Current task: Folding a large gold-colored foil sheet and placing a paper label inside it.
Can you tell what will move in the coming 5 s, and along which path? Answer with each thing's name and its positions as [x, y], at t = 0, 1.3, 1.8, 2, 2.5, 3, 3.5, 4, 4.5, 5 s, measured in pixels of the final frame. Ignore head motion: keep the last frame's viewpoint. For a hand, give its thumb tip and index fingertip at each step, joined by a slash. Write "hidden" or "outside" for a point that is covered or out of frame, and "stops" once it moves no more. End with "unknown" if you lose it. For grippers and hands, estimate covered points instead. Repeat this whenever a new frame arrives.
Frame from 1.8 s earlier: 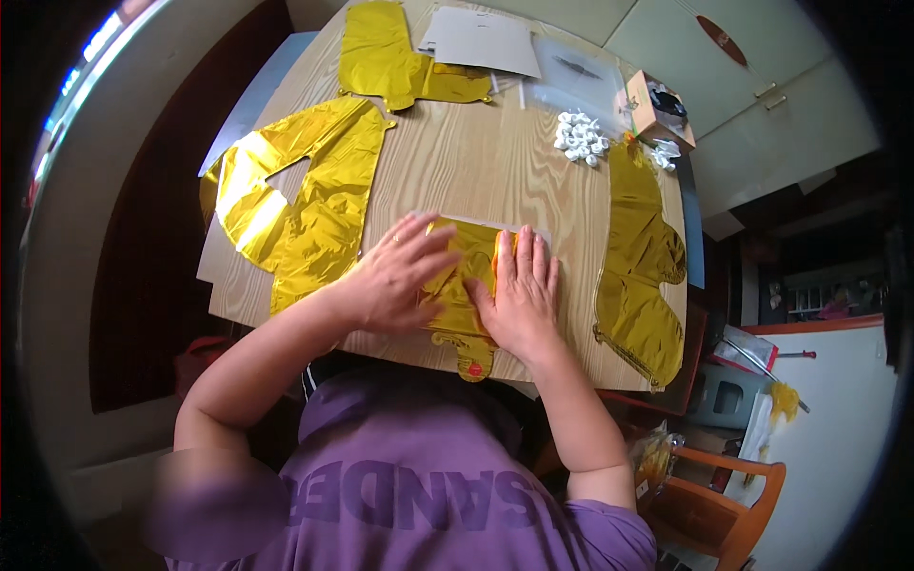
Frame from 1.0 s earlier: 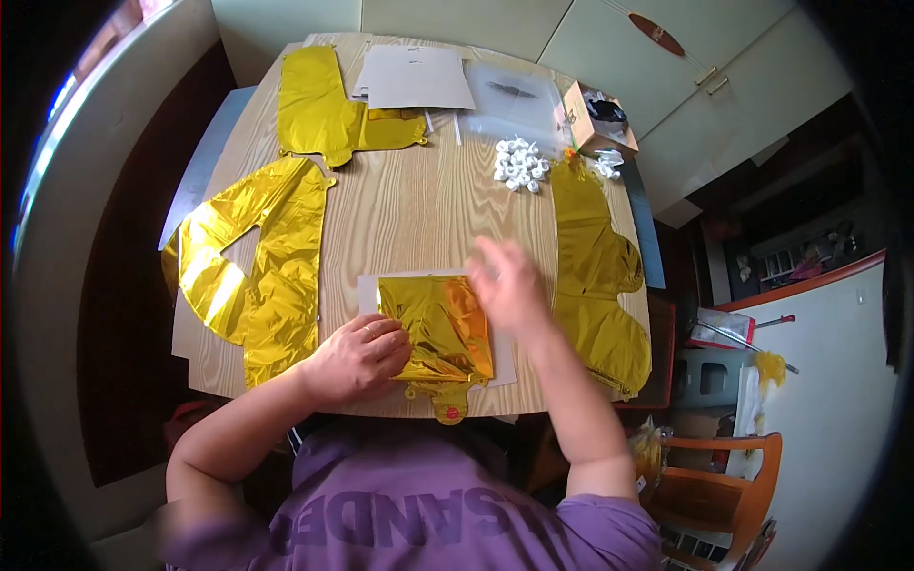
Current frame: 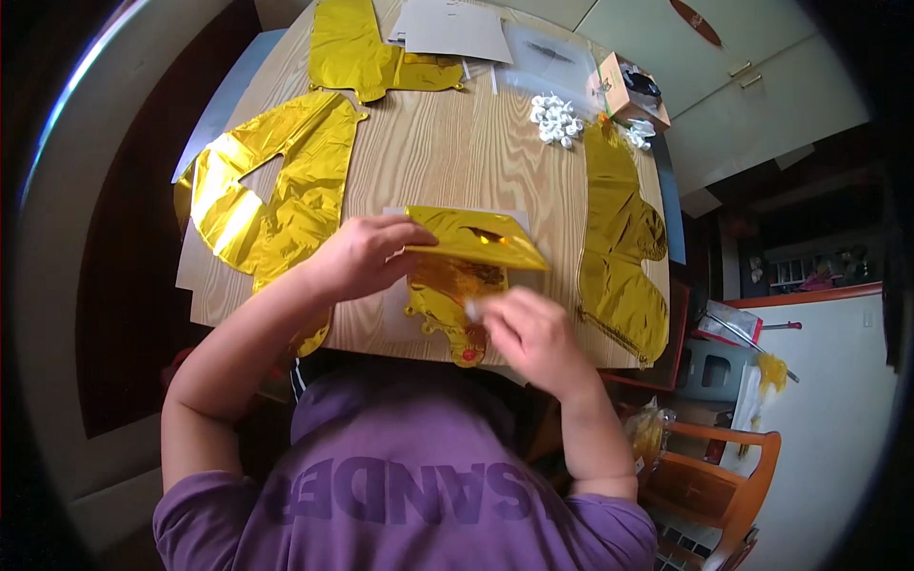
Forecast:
folded gold foil balloon: [464, 260] [462, 265] [454, 285] [454, 288] [453, 289] [452, 288] [447, 292] stops
left hand: [408, 259]/[427, 243] [413, 295]/[432, 277] [416, 329]/[422, 232] [449, 328]/[443, 238] [448, 340]/[432, 242] [460, 315]/[439, 229] [397, 247]/[396, 225] [409, 250]/[413, 240] [394, 258]/[391, 220] [447, 324]/[429, 251]
right hand: [489, 333]/[490, 314] [551, 260]/[552, 256] [466, 268]/[480, 220] [463, 281]/[482, 227] [466, 286]/[490, 227] [459, 286]/[482, 228] [455, 293]/[472, 231] unknown

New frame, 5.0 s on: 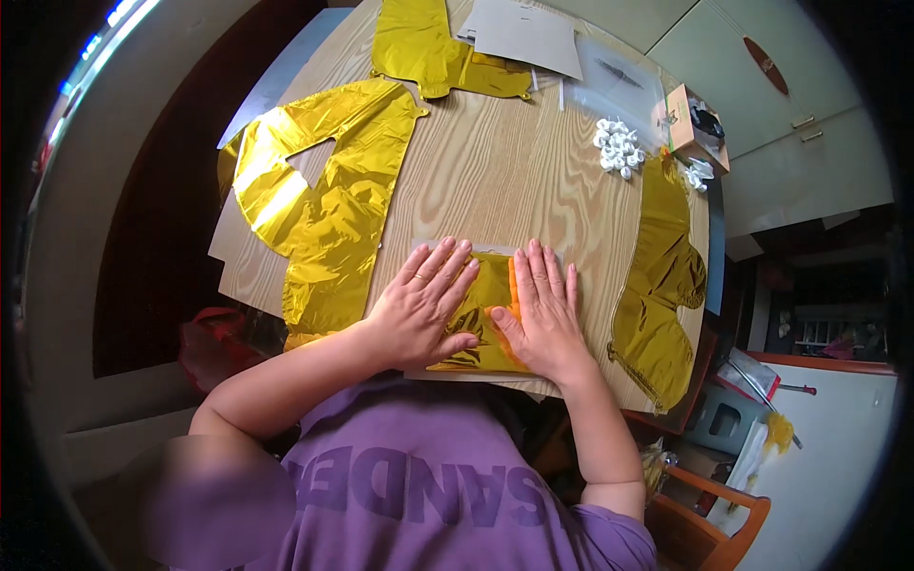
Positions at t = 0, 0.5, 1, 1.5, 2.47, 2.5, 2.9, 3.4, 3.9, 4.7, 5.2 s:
folded gold foil balloon: [483, 313] [482, 314] [479, 314] [498, 305] [498, 303] [498, 303] [498, 303] [470, 348] [474, 344] [490, 360] [476, 359]
gray cardboard backing card: [483, 314] [483, 314] [483, 314] [483, 314] [483, 314] [483, 314] [483, 314] [470, 348] [474, 343] [494, 356] [482, 355]
clear plastic bag with printed warning: hidden hidden hidden hidden [565, 13] [551, 23] [490, 181] [462, 176] [450, 181] [457, 242] [465, 245]
left hand: [477, 339]/[473, 262] [450, 287]/[461, 242] [461, 326]/[472, 258] [461, 321]/[483, 249] [479, 257]/[498, 179] [487, 230]/[508, 152] [454, 151]/[501, 107] [436, 196]/[434, 191] [436, 225]/[436, 217] [445, 293]/[439, 284] [449, 320]/[479, 299]
right hand: [492, 311]/[523, 251] [512, 306]/[538, 246] [474, 322]/[503, 259] [530, 259]/[549, 220] [597, 34]/[607, 47] [583, 45]/[594, 55] [526, 182]/[537, 186] [486, 313]/[506, 280] [497, 385]/[482, 375] [517, 390]/[513, 383] [493, 389]/[491, 370]

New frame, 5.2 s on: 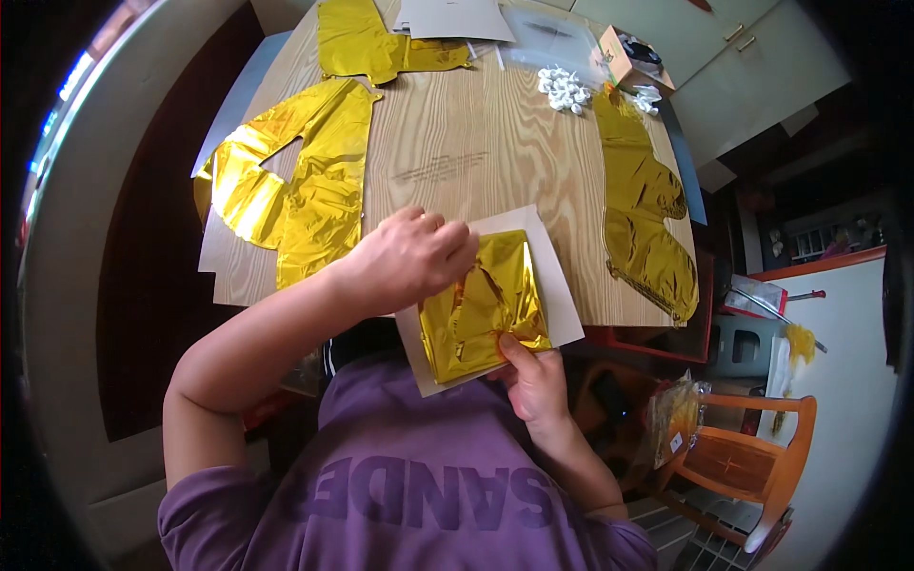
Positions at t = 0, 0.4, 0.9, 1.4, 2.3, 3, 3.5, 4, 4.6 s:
folded gold foil balloon: [483, 305] [462, 306] [461, 303] [428, 345] [459, 357] [461, 321] [467, 297] [463, 285] [462, 268]
gray cardboard backing card: [487, 303] [466, 305] [468, 303] [431, 348] [460, 354] [464, 321] [470, 296] [464, 282] [463, 266]
clear plastic bag with printed warning: [443, 193] [422, 219] [435, 226] [431, 284] [461, 342] [463, 312] [470, 294] [464, 281] [463, 266]
left hand: [446, 270]/[469, 240] [423, 278]/[440, 261] [394, 270]/[389, 236] [375, 303]/[395, 291] [391, 390]/[406, 380] [414, 403]/[383, 303] [421, 369]/[392, 296] [404, 350]/[379, 269] [454, 257]/[435, 186]
right hand: [507, 333]/[501, 317] [492, 336]/[484, 316] [494, 336]/[490, 318] [550, 382]/[508, 351] [531, 374]/[511, 381] [521, 398]/[526, 334] [524, 366]/[538, 323] [523, 368]/[547, 320] [502, 338]/[512, 296]

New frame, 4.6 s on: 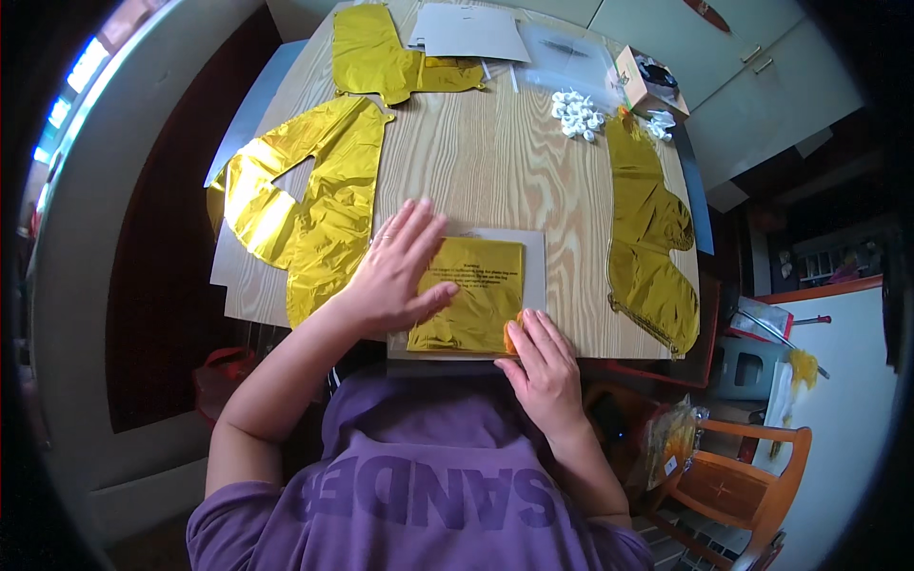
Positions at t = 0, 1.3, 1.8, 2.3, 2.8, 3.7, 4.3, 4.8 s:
folded gold foil balloon: [466, 295] [477, 283] [469, 275] stops
gray cardboard backing card: [467, 294] [479, 280] [470, 273] stops
clear plastic bag with printed warning: [467, 294] [479, 280] [470, 273] stops
thin white plastic straw: [513, 79] [513, 79] [513, 79] [513, 79] [513, 79] [517, 82] [501, 357] [534, 304]
left hand: [459, 286]/[444, 213] [408, 336]/[406, 303] [436, 349]/[447, 300] [458, 342]/[470, 283] [452, 344]/[468, 293] [459, 347]/[465, 301] [451, 336]/[445, 320] [452, 335]/[445, 321]
right hand: [501, 363]/[513, 325] [520, 347]/[529, 333] [515, 365]/[529, 340] [511, 359]/[506, 347] [510, 362]/[508, 349] [517, 95]/[534, 101] [529, 366]/[537, 369] [522, 344]/[536, 326]

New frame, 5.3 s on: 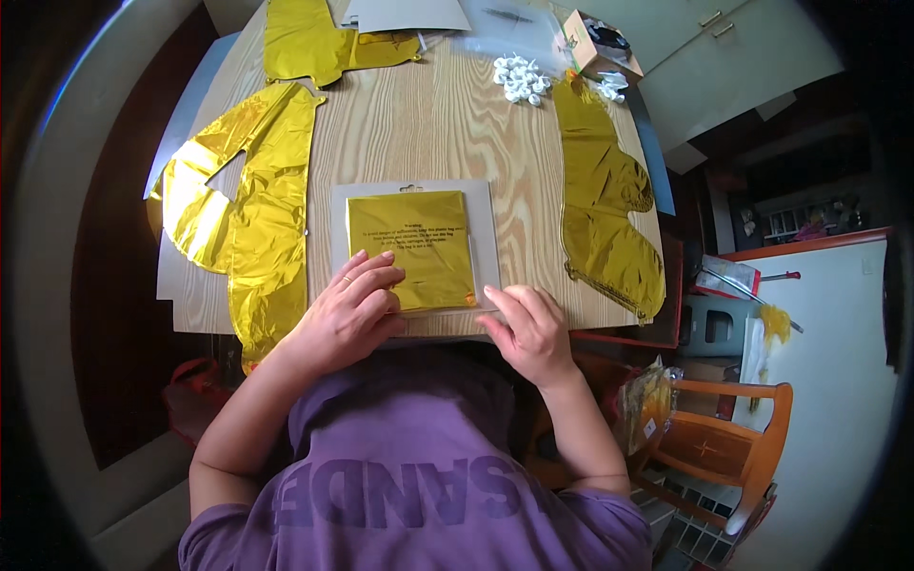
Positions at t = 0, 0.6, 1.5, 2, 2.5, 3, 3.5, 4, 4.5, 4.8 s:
folded gold foil balloon: [411, 251] [409, 252] [412, 255] [410, 248] [408, 251] [407, 252] [419, 276] [412, 262] [394, 296] [528, 360]
gray cardboard backing card: [414, 248] [415, 250] [418, 252] [414, 244] [412, 247] [411, 249] [422, 271] [415, 259] [400, 293] [529, 355]
clear plastic bag with printed warning: [414, 248] [415, 252] [418, 255] [415, 247] [412, 250] [411, 252] [422, 271] [415, 259] [400, 293] [529, 355]
thin adhesive backing strip: hidden hidden [456, 369] [396, 351] hidden hidden hidden hidden hidden hidden
left hand: [399, 326]/[397, 306] [431, 353]/[459, 324] [437, 379]/[458, 325] [375, 369]/[379, 362] [252, 353]/[265, 352] [284, 397]/[276, 405] [366, 351]/[360, 339] [371, 331]/[383, 298] [363, 373]/[389, 350] [445, 431]/[487, 434]
right hand: [486, 319]/[490, 295] [499, 338]/[504, 335] [470, 398]/[478, 391] [461, 334]/[471, 329] [465, 334]/[476, 327] [488, 354]/[487, 319] [483, 339]/[484, 328] [473, 316]/[502, 288] [533, 296]/[548, 290] [573, 324]/[579, 291]

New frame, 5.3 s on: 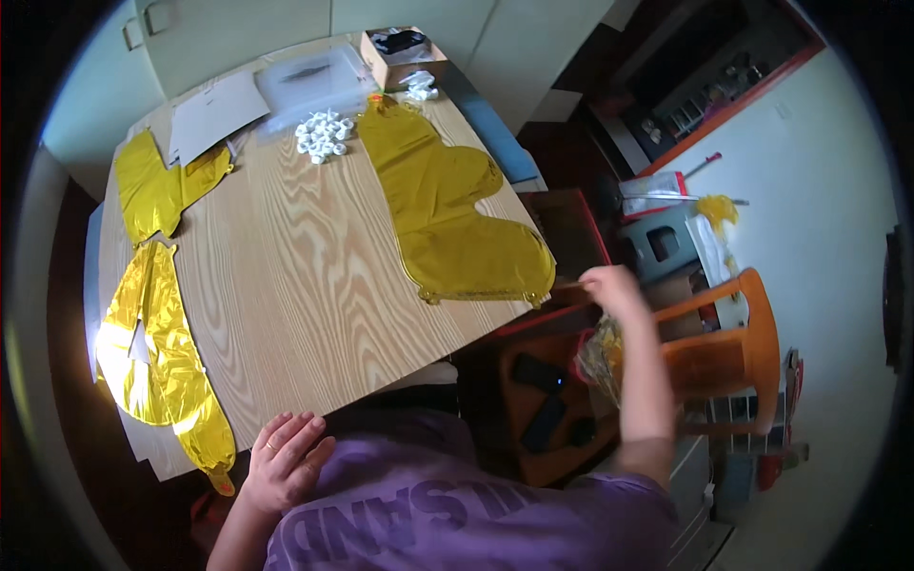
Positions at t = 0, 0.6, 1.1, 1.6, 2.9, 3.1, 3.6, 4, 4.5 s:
gold foil letter A balloon: [154, 350] [162, 348] [154, 349] [160, 338] [98, 351] [84, 481] [195, 356] [263, 287] [286, 308]
left hand: [324, 452]/[330, 444] [217, 441]/[201, 438] [175, 406]/[182, 416] [189, 384]/[169, 340] [73, 370]/[77, 372] unknown
right hand: [596, 283]/[595, 280] [604, 251]/[605, 249] [236, 439]/[219, 431] [227, 424]/[193, 364] [198, 334]/[179, 265] [195, 341]/[177, 271] [220, 289]/[223, 267] [312, 292]/[322, 260] [369, 353]/[335, 303]

